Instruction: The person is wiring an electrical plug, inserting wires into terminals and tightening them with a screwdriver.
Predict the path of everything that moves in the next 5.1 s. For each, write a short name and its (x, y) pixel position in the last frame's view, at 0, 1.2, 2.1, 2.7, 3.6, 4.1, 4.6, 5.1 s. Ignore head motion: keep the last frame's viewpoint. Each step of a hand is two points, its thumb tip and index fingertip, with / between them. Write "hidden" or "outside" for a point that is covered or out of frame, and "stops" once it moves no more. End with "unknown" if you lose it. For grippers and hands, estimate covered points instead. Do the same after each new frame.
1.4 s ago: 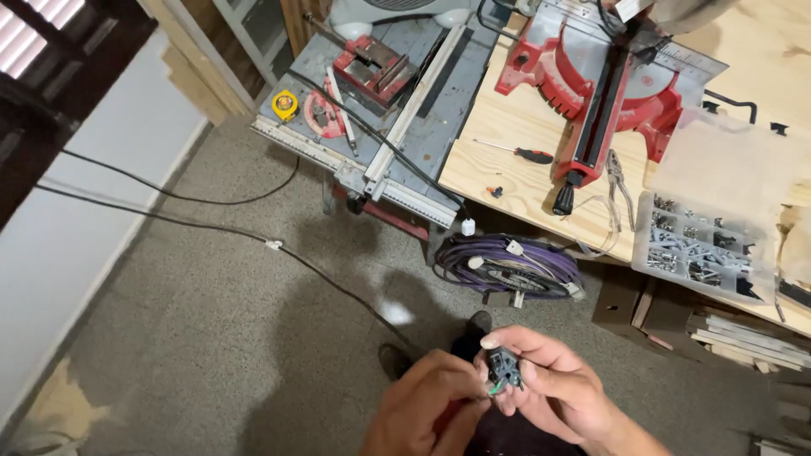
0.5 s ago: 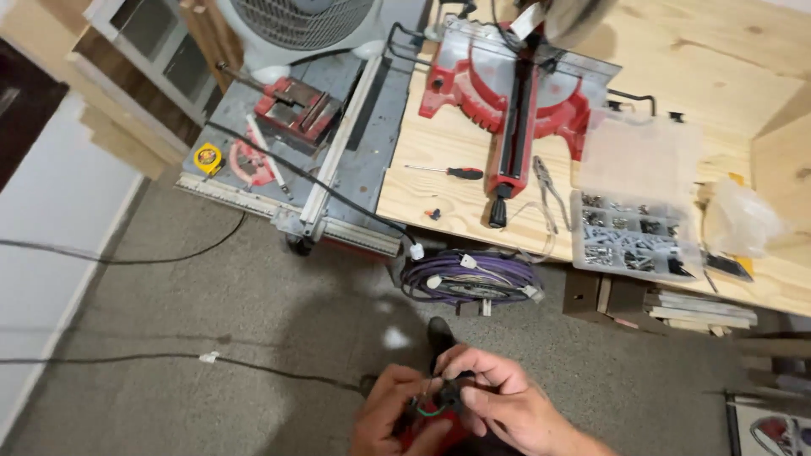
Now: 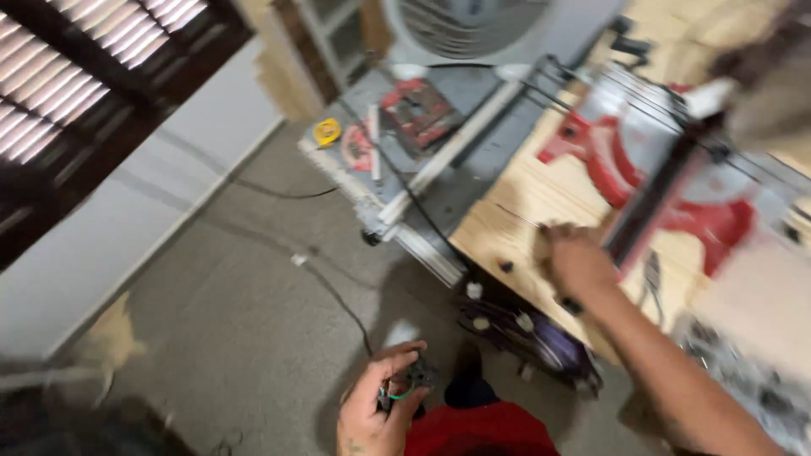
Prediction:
black electrical plug body: (416, 376) (255, 422) outside outside outside outside outside outside
black and orange screwdriver: (537, 225) (170, 320) outside outside outside outside outside outside
black power cable with white tag: (299, 260) (60, 358) outside outside outside outside outside outside
left hand: (420, 381)/(416, 361) (268, 419)/(238, 415) outside outside outside outside outside outside
right hand: (548, 263)/(544, 229) (167, 276)/(169, 280) outside outside outside outside outside outside

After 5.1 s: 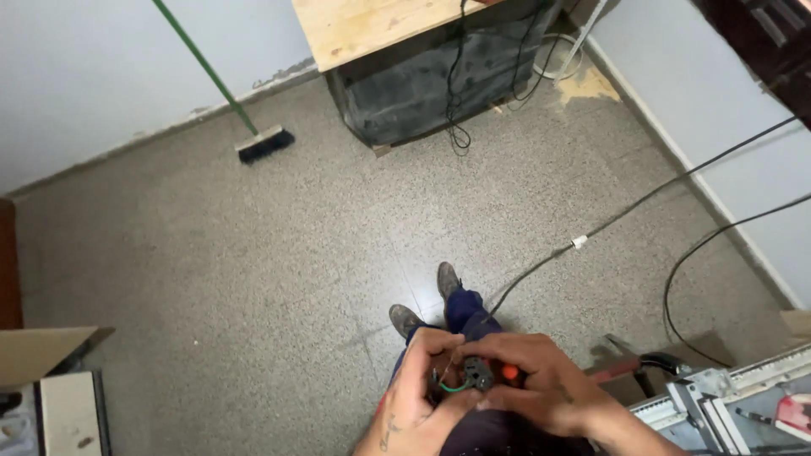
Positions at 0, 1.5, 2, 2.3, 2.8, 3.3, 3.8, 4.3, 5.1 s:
black electrical plug body: (478, 374) (438, 322) (434, 324) (433, 323) (445, 324) (483, 340) (489, 337) (486, 347) hidden
black and orange screwdriver: (509, 372) (486, 335) (482, 333) (481, 332) (490, 332) (519, 339) (521, 333) (517, 338) (549, 315)
black power cable with white tag: (579, 242) (616, 221) (664, 286) (685, 318) (649, 266) (595, 218) (657, 287) (661, 299) (598, 230)
left hand: (474, 393)/(462, 344) (414, 319)/(395, 323) (420, 336)/(402, 331) (424, 337)/(407, 337) (429, 340)/(415, 343) (440, 360)/(459, 359) (445, 389)/(467, 363) (474, 391)/(461, 398) (444, 400)/(452, 398)
right hand: (475, 398)/(453, 364) (415, 362)/(445, 301) (414, 367)/(440, 305) (417, 370)/(440, 303) (437, 355)/(451, 318) (484, 355)/(490, 329) (487, 359)/(492, 324) (485, 366)/(485, 336) (476, 388)/(483, 387)

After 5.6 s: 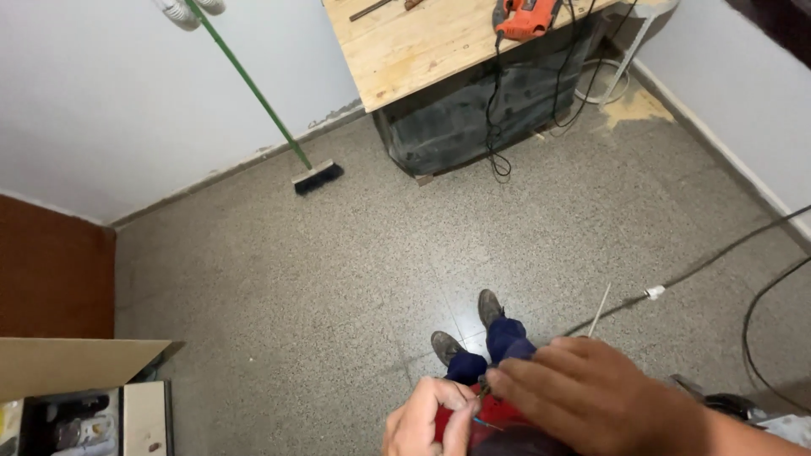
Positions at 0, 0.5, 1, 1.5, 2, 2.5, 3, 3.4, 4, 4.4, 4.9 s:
black electrical plug body: hidden (485, 367) (495, 370) (500, 365) (505, 361) (511, 377) (510, 394) (511, 401) stops
black and orange screwdriver: (594, 323) (535, 381) (535, 373) (534, 365) (557, 339) (553, 370) (550, 383) stops
black power cable with white tag: (655, 291) (674, 310) (648, 260) (650, 261) (692, 314) (665, 279) (652, 259) (675, 278) (699, 309) (667, 271) (659, 262)
left hand: (468, 402)/(463, 417) (470, 396)/(456, 417) (474, 391)/(458, 403) (476, 387)/(452, 400) (476, 380)/(456, 387) (482, 397)/(471, 382) (478, 403)/(462, 403) (487, 408)/(470, 416) (492, 412)/(471, 422) stops
right hand: (528, 417)/(495, 381) (487, 383)/(505, 394) (506, 371)/(503, 354) (489, 373)/(504, 387) (515, 388)/(491, 329) (513, 387)/(492, 375) (512, 411)/(488, 389) (515, 420)/(488, 397) stops

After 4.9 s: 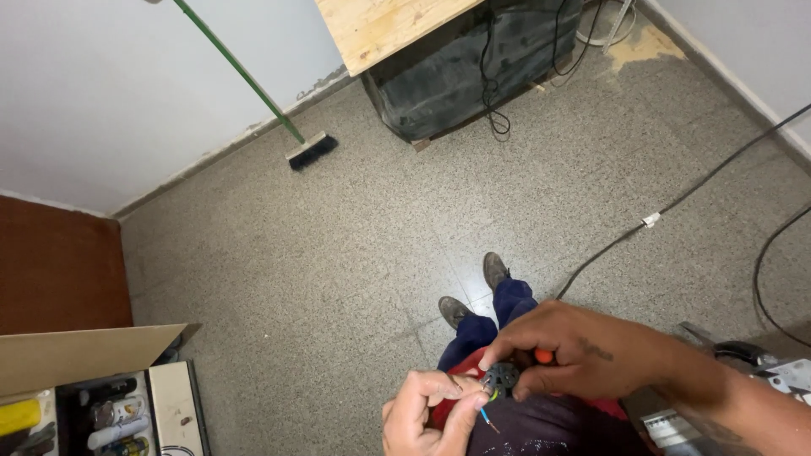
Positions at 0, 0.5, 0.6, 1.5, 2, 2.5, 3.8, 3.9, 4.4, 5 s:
black electrical plug body: (502, 379) (503, 377) (505, 380) (500, 386) (500, 385) (502, 398) (501, 412) (503, 413) (496, 406) (487, 402)
black and orange screwdriver: (544, 356) (545, 355) (548, 357) (538, 362) (537, 359) (537, 365) (533, 382) (535, 386) (528, 383) (520, 380)
black power cable with white tag: (651, 220) (681, 249) (691, 256) (642, 223) (652, 236) (674, 262) (643, 237) (644, 242) (648, 263) (610, 233)
left hand: (485, 389)/(458, 400) (486, 392)/(461, 397) (488, 397)/(467, 397) (487, 402)/(477, 404) (485, 396)/(476, 401) (487, 410)/(478, 411) (483, 423)/(443, 413) (481, 422)/(442, 413) (472, 415)/(439, 405) (470, 410)/(432, 408)
right hand: (507, 396)/(482, 372) (509, 395)/(484, 372) (511, 396)/(485, 375) (504, 400)/(487, 381) (505, 401)/(484, 378) (511, 406)/(483, 388) (507, 437)/(487, 407) (510, 438)/(492, 410) (506, 431)/(486, 402) (489, 420)/(480, 399)

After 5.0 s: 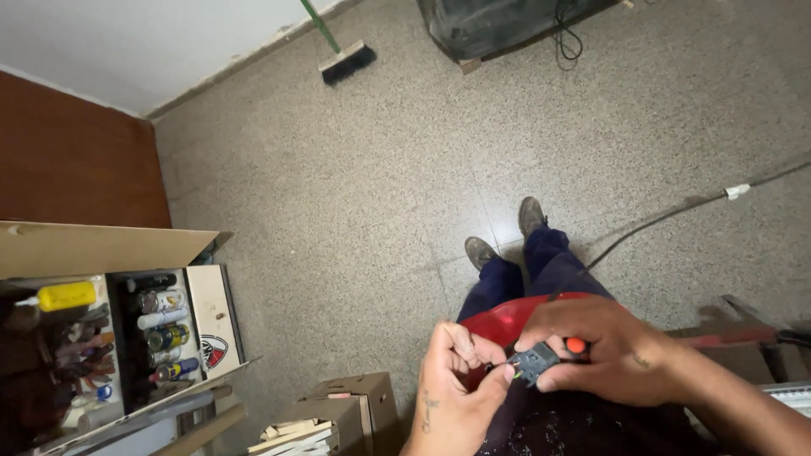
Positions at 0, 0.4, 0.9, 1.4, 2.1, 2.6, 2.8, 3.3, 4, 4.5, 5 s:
black electrical plug body: (533, 362) (535, 364) (546, 378) (545, 386) (540, 384) (541, 384) (543, 385) (536, 380) (532, 377) (529, 380) (526, 374)
black and orange screwdriver: (577, 346) (578, 348) (585, 380) (585, 388) (576, 384) (576, 381) (578, 381) (570, 376) (564, 377) (560, 381) (556, 379)
black power cable with white tag: (738, 191) (706, 193) (766, 230) (742, 225) (706, 198) (702, 228) (696, 231) (664, 215) (641, 218) (648, 232) (643, 217)
left hand: (509, 364)/(469, 357) (513, 366)/(472, 355) (520, 371)/(472, 362) (515, 381)/(470, 369) (519, 380)/(476, 372) (509, 382)/(470, 364) (509, 383)/(481, 371) (502, 380)/(485, 372) (500, 376)/(474, 380) (492, 377)/(479, 393) (499, 373)/(499, 379)
right hand: (534, 382)/(524, 357) (534, 386)/(532, 362) (540, 400)/(527, 363) (537, 409)/(528, 377) (534, 407)/(524, 374) (534, 405)/(522, 372) (537, 408)/(524, 375) (531, 402)/(522, 370) (525, 401)/(523, 370) (523, 402)/(517, 373) (515, 399)/(516, 367)

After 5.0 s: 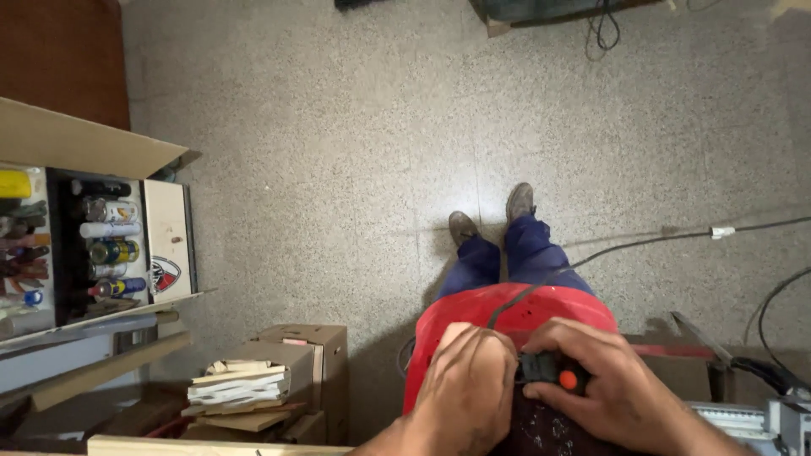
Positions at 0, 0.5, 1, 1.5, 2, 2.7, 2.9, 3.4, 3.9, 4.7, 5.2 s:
black electrical plug body: (537, 367) (543, 374) (545, 364) (549, 351) (539, 322) (532, 334) (530, 347) (544, 359) (545, 360) (546, 366) (540, 367)
black and orange screwdriver: (569, 379) (577, 375) (580, 368) (585, 353) (582, 298) (586, 331) (589, 353) (646, 322) (606, 327) hidden hidden
black power cable with white tag: (722, 232) (730, 224) (743, 255) (756, 244) (792, 217) (737, 248) (724, 247) (714, 226) (720, 227) (721, 256) (713, 231)
left hand: (515, 364)/(511, 369) (480, 379)/(515, 361) (515, 363)/(515, 362) (525, 349)/(528, 347) (536, 343)/(533, 317) (534, 365)/(525, 336) (535, 370)/(526, 348) (541, 371)/(533, 359) (541, 375)/(536, 362) stops
right hand: (521, 391)/(527, 359) (531, 396)/(530, 364) (534, 389)/(536, 356) (539, 374)/(541, 345) (538, 310)/(513, 308) (529, 353)/(546, 330) (531, 365)/(542, 344) (669, 356)/(613, 316) (609, 341)/(609, 304) (550, 403)/(536, 347) (667, 393)/(569, 384)

